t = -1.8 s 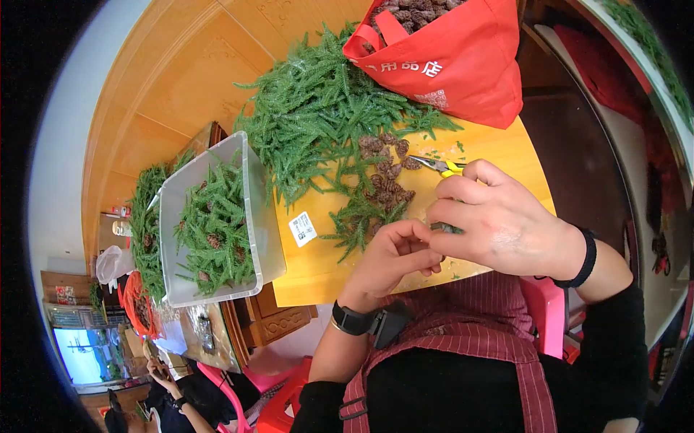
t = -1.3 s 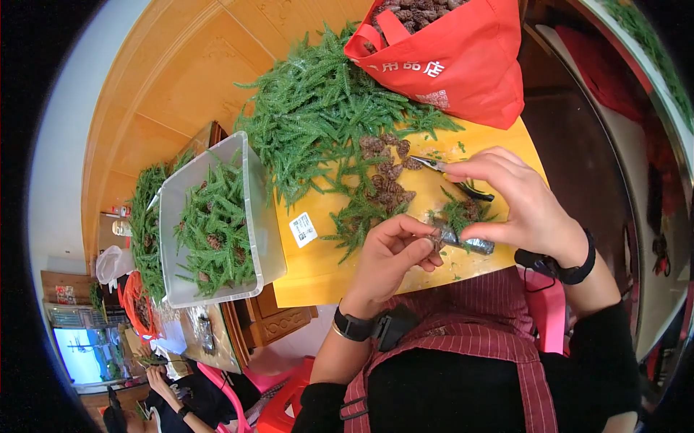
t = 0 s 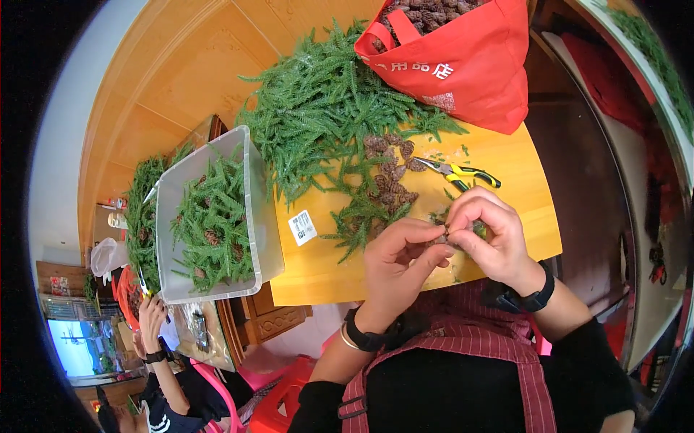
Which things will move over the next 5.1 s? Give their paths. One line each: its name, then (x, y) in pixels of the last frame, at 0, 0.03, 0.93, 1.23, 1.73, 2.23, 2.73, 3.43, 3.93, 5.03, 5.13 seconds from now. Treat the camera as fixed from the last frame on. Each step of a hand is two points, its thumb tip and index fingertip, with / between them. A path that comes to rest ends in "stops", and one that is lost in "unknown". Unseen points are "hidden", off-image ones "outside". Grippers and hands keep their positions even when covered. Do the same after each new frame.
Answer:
yellow and black needle-nose pliers: (453, 172) (453, 172) (462, 171) (494, 197) (481, 223) (480, 224) (472, 232) (469, 231) (483, 176) (475, 167) (475, 167)
small pine cone with wire: (442, 239) (442, 239) (409, 230) (405, 223) (409, 223) (411, 221) (410, 215) (409, 207) (388, 210) (451, 221) (449, 224)
left hand: (444, 250)/(438, 232) (446, 249)/(439, 232) (394, 223)/(404, 209) (388, 219)/(398, 202) (394, 220)/(402, 202) (399, 221)/(403, 204) (406, 224)/(400, 204) (411, 221)/(399, 209) (399, 221)/(377, 200) (376, 230)/(371, 205) (373, 228)/(371, 202)
right hand: (451, 239)/(456, 235) (452, 238)/(455, 234) (482, 182)/(483, 173) (508, 213)/(508, 217) (494, 250)/(502, 237) (492, 250)/(505, 236) (479, 258)/(491, 247) (480, 254)/(484, 249) (501, 199)/(511, 201) (454, 226)/(443, 208) (454, 227)/(443, 207)

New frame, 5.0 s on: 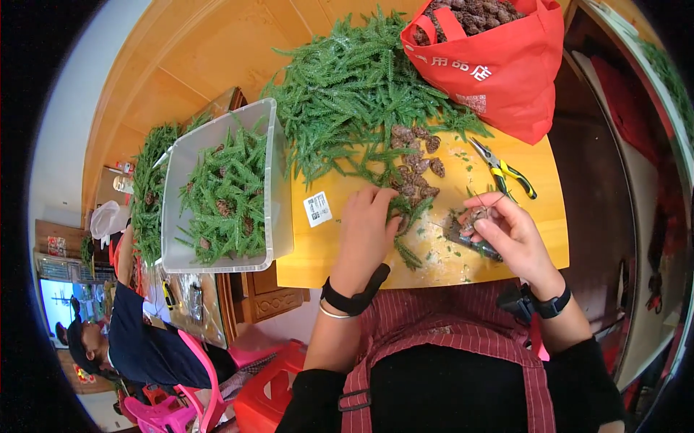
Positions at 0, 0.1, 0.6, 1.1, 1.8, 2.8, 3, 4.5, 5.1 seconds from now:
small pine cone with wire: (474, 219) (472, 221) (458, 260) (474, 248) (487, 263) (485, 251) (485, 250) (474, 241) (471, 228)
green artificial pine sprig: (406, 219) (406, 219) (417, 221) (442, 217) (457, 213) (462, 205) (463, 208) stops
left hand: (395, 219)/(394, 193) (392, 217)/(393, 190) (405, 223)/(405, 204) (442, 233)/(423, 206) (442, 236)/(437, 218) (451, 229)/(447, 197) (448, 226)/(447, 201) (448, 221)/(440, 195) (453, 227)/(447, 210)
right hand: (477, 224)/(467, 205) (476, 225)/(468, 204) (465, 266)/(453, 248) (469, 260)/(466, 237) (478, 271)/(485, 244) (479, 260)/(485, 233) (481, 260)/(486, 231) (469, 249)/(471, 220) (465, 238)/(477, 216)

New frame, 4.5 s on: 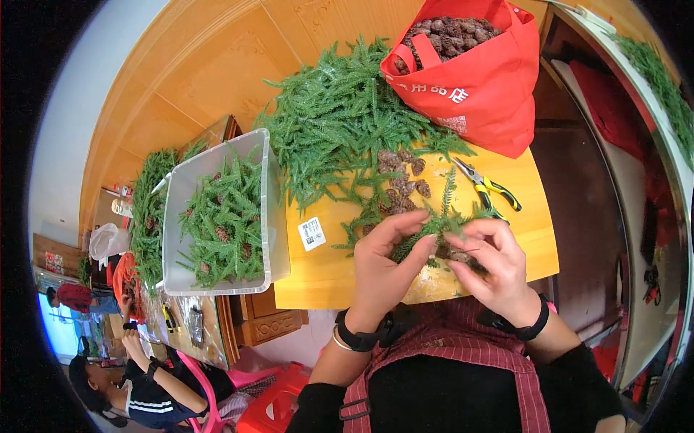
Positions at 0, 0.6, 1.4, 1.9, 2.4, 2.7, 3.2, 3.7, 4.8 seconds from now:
small pine cone with wire: (458, 257) (454, 244) (450, 245) hidden hidden hidden hidden hidden hidden
green artificial pine sprig: (441, 225) (442, 229) (444, 232) (449, 240) (455, 246) (459, 253) (459, 256) (458, 251) (451, 234)
left hand: (431, 239)/(423, 216) (436, 244)/(430, 230) (440, 249)/(435, 236) (447, 257)/(433, 243) (451, 260)/(438, 255) (454, 267)/(442, 259) (449, 265)/(437, 257) (452, 264)/(445, 256) (442, 250)/(433, 244)
right hand: (454, 264)/(453, 237) (449, 254)/(458, 233) (450, 256)/(464, 237) (455, 259)/(471, 237) (466, 243)/(453, 207) (465, 239)/(453, 211) (478, 251)/(479, 227) (463, 255)/(466, 230) (488, 218)/(492, 179)

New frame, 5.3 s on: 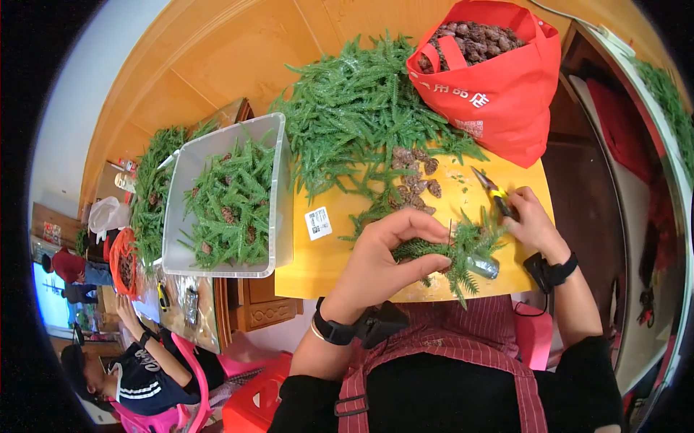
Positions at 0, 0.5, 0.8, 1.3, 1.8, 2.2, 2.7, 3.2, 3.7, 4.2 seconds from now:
yellow and black needle-nose pliers: (498, 195) (531, 232) (516, 253) (515, 265) (517, 268) (516, 253) (504, 241) (509, 250) (511, 260) (512, 245)
green artificial pine sprig: (453, 255) (453, 297) (450, 309) (446, 315) (444, 318) (443, 277) (435, 220) (437, 272) (433, 297) (438, 245)
left hand: (445, 263)/(442, 239) (444, 295)/(453, 274) (440, 307)/(449, 287) (441, 312)/(452, 293) (438, 316)/(450, 300) (443, 281)/(446, 268) (434, 228)/(427, 213) (431, 273)/(437, 257) (430, 289)/(442, 277) (438, 256)/(435, 241)
right hand: (512, 219)/(511, 207) (542, 262)/(550, 255) (525, 280)/(541, 262) (525, 284)/(548, 265) (529, 276)/(547, 264) (523, 278)/(548, 258) (508, 275)/(531, 263) (516, 283)/(535, 260) (516, 290)/(541, 265) (515, 282)/(545, 263)

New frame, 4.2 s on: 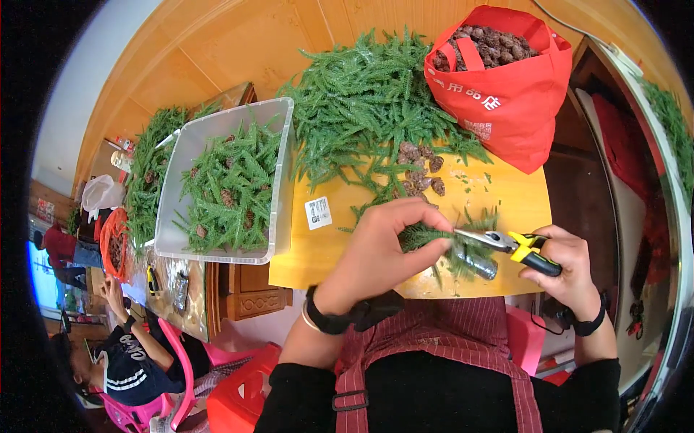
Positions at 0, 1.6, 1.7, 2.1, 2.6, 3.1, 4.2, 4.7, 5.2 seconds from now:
green artificial pine sprig: (447, 241) (449, 245) (449, 247) (443, 286) (449, 228) (444, 280) (447, 279) (448, 280) (455, 262)
left hand: (446, 252)/(444, 237) (441, 241)/(442, 228) (441, 246)/(443, 232) (444, 278)/(451, 268) (444, 233)/(446, 220) (448, 268)/(455, 258) (449, 268)/(457, 260) (449, 272)/(459, 263) (456, 261)/(461, 251)
right hand: (517, 283)/(546, 267) (518, 280)/(537, 266) (517, 282)/(539, 266) (517, 294)/(541, 271) (514, 283)/(535, 273) (518, 287)/(540, 270) (519, 290)/(543, 269) (518, 290)/(537, 272) (511, 288)/(529, 272)

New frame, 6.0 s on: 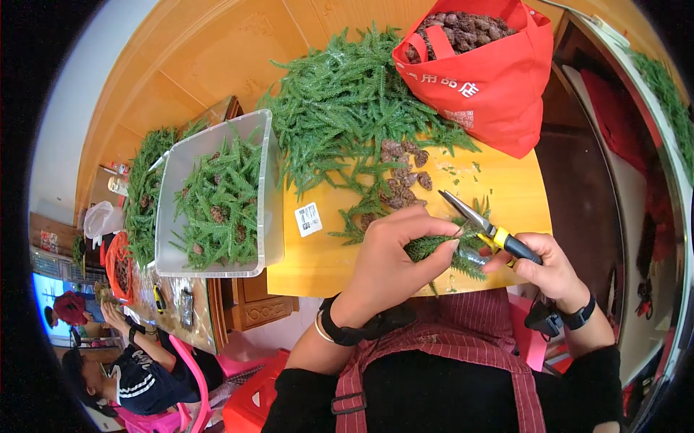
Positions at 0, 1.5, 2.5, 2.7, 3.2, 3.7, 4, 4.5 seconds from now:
yellow and black needle-nose pliers: (493, 235) (489, 235) (509, 236) (508, 236) (509, 241) (512, 241) (511, 232) (510, 236)
green artificial pine sprig: (450, 250) (451, 252) (437, 227) (433, 234) (427, 280) (430, 278) (441, 233) (428, 224)
left hand: (446, 246)/(450, 233) (451, 248)/(456, 238) (440, 238)/(434, 213) (433, 237)/(431, 218) (424, 250)/(442, 245) (433, 252)/(445, 247) (432, 236)/(436, 223) (432, 233)/(426, 210)
right hand: (512, 268)/(498, 261) (517, 266)/(496, 266) (520, 279)/(521, 263) (523, 282)/(524, 263) (517, 285)/(528, 257) (518, 280)/(537, 250) (516, 272)/(542, 252) (525, 277)/(528, 270)

